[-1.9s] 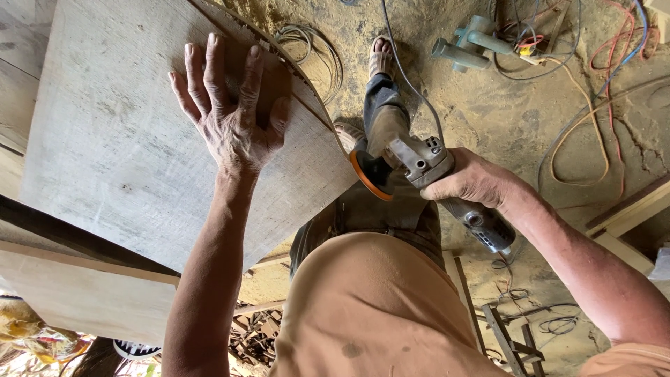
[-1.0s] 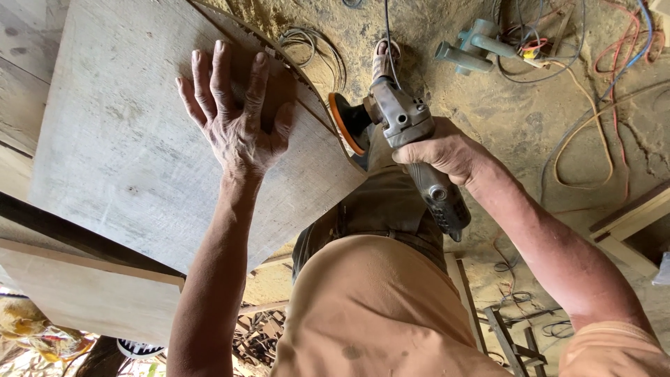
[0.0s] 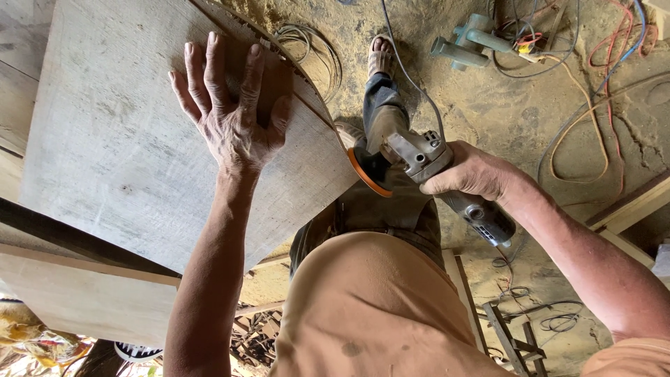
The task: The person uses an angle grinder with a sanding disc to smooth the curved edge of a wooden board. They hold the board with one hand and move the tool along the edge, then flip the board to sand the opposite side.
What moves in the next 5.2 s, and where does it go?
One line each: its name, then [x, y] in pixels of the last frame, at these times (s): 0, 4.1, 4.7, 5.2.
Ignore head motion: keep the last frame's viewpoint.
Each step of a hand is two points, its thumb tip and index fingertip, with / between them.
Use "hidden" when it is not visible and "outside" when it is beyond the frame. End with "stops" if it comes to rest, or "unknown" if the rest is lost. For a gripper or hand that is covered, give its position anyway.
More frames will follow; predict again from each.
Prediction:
angle grinder with orange sanding disc: [431, 176] hidden [519, 36] outside
wooden board with curved edge: [173, 131] [97, 298] [57, 336] [217, 121]
left hand: [284, 95]/[257, 47] [188, 324]/[201, 307] [157, 284]/[167, 267] [176, 248]/[185, 218]

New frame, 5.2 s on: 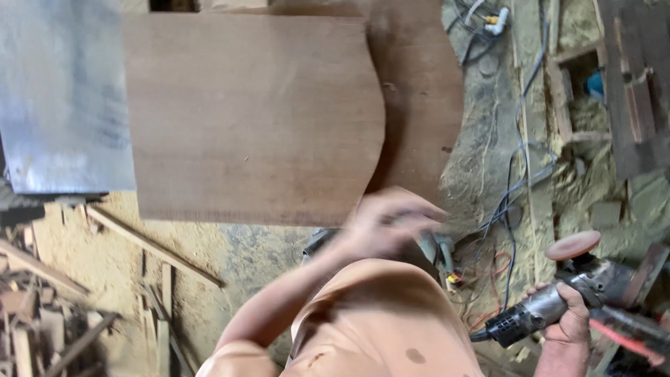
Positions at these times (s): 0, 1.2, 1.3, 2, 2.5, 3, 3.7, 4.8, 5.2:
angle grinder with orange sanding disc: [560, 298] [562, 267] [560, 250] [510, 229] [475, 234] [475, 231] [480, 230] [488, 223] [502, 206]
wooden board with curved edge: [251, 120] [251, 120] [251, 120] [368, 98] [371, 90] [382, 81] [385, 79] [389, 74] [393, 67]
left hand: [418, 215]/[430, 208] [286, 87]/[276, 69] [358, 66]/[352, 42] [472, 32]/[452, 16] [476, 45]/[461, 31] [482, 45]/[467, 25] [482, 41]/[467, 23] [481, 35]/[469, 25] [478, 28]/[468, 26]
right hand: [559, 286]/[545, 287] [561, 259]/[548, 241] [556, 245]/[541, 220] [502, 230]/[491, 229] [469, 229]/[459, 223] [466, 230]/[457, 228] [473, 227]/[468, 211] [477, 222]/[471, 213] [491, 207]/[496, 170]

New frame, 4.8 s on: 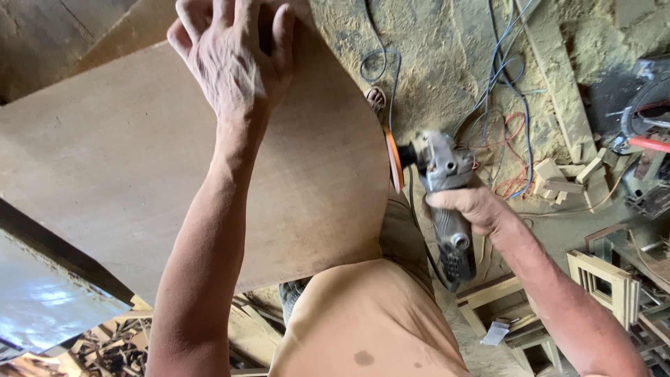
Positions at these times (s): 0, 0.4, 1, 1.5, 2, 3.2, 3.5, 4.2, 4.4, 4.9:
angle grinder with orange sanding disc: [445, 197] [448, 186] [451, 184] [448, 181] [448, 181] [449, 157] [456, 157] [459, 143] [461, 154] [446, 163]
wooden board with curved edge: [197, 165] [194, 160] [193, 161] [195, 161] [200, 160] [203, 156] [190, 167] [181, 172] [184, 171] [191, 169]
left hand: [287, 6]/outside [274, 2]/outside [262, 6]/outside [264, 3]/outside outside [269, 2]/outside [270, 7]/[263, 1] outside/[257, 0] outside/[260, 1] [265, 2]/outside
right hand: [430, 205]/[424, 188] [433, 199]/[432, 128] [438, 197]/[428, 172] [436, 194]/[424, 140] [435, 195]/[427, 178] [437, 170]/[431, 155] [441, 168]/[434, 155] [449, 162]/[429, 92] [448, 171]/[430, 115] [437, 180]/[423, 149]

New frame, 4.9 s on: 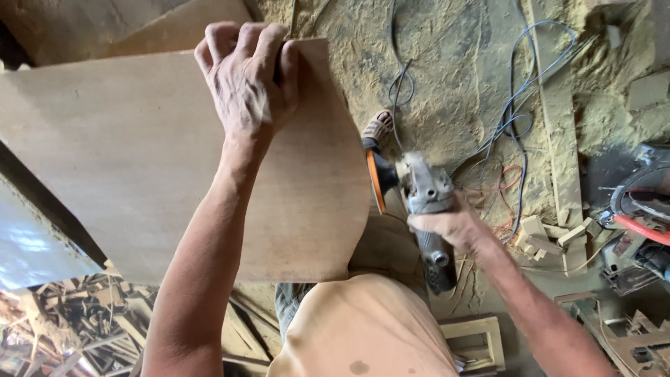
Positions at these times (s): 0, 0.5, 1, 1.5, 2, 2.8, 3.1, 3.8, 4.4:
angle grinder with orange sanding disc: [427, 209] [431, 180] [441, 174] [441, 176] [440, 161] [443, 148] [440, 153] [440, 166] [436, 142]
wooden board with curved edge: [188, 168] [182, 170] [168, 164] [167, 166] [166, 161] [162, 165] [166, 170] [175, 166] [160, 162]
left hand: [290, 39]/[285, 31] [292, 39]/[285, 36] [294, 37]/[279, 34] [292, 37]/[276, 29] [261, 34]/[259, 33] [260, 28]/[254, 35] [259, 28]/[254, 37] [264, 29]/[256, 20] [260, 30]/[255, 38]
right hand: [415, 223]/[410, 190] [419, 196]/[414, 170] [425, 197]/[414, 141] [425, 194]/[419, 115] [424, 181]/[414, 107] [430, 172]/[423, 144] [426, 176]/[413, 98] [424, 188]/[416, 129] [420, 162]/[413, 98]

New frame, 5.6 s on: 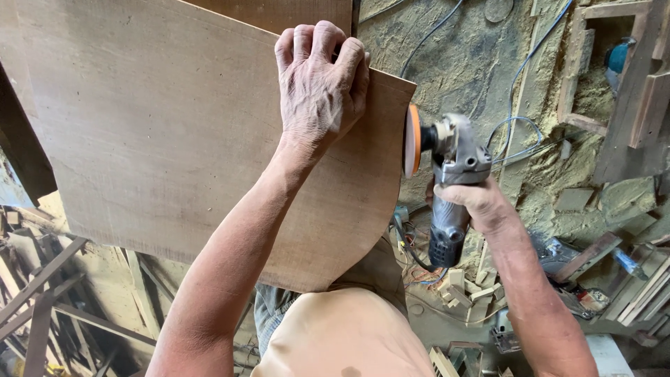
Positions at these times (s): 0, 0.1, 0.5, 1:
angle grinder with orange sanding disc: [455, 178] [455, 185] [455, 199] [454, 189]
right hand: [440, 196]/[439, 176] [439, 203]/[436, 175] [439, 214]/[446, 163] [436, 208]/[435, 184]

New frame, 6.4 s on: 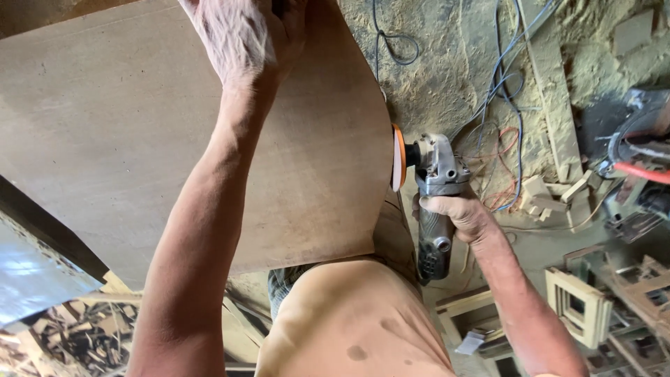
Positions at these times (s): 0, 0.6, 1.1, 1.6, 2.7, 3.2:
angle grinder with orange sanding disc: [437, 194] [416, 222] [417, 213] [425, 202] [461, 117] [455, 274]
right hand: [414, 209]/[418, 188] [401, 228]/[423, 172] [403, 220]/[401, 209] [413, 213]/[410, 187] [450, 140]/[441, 101] [437, 272]/[445, 261]

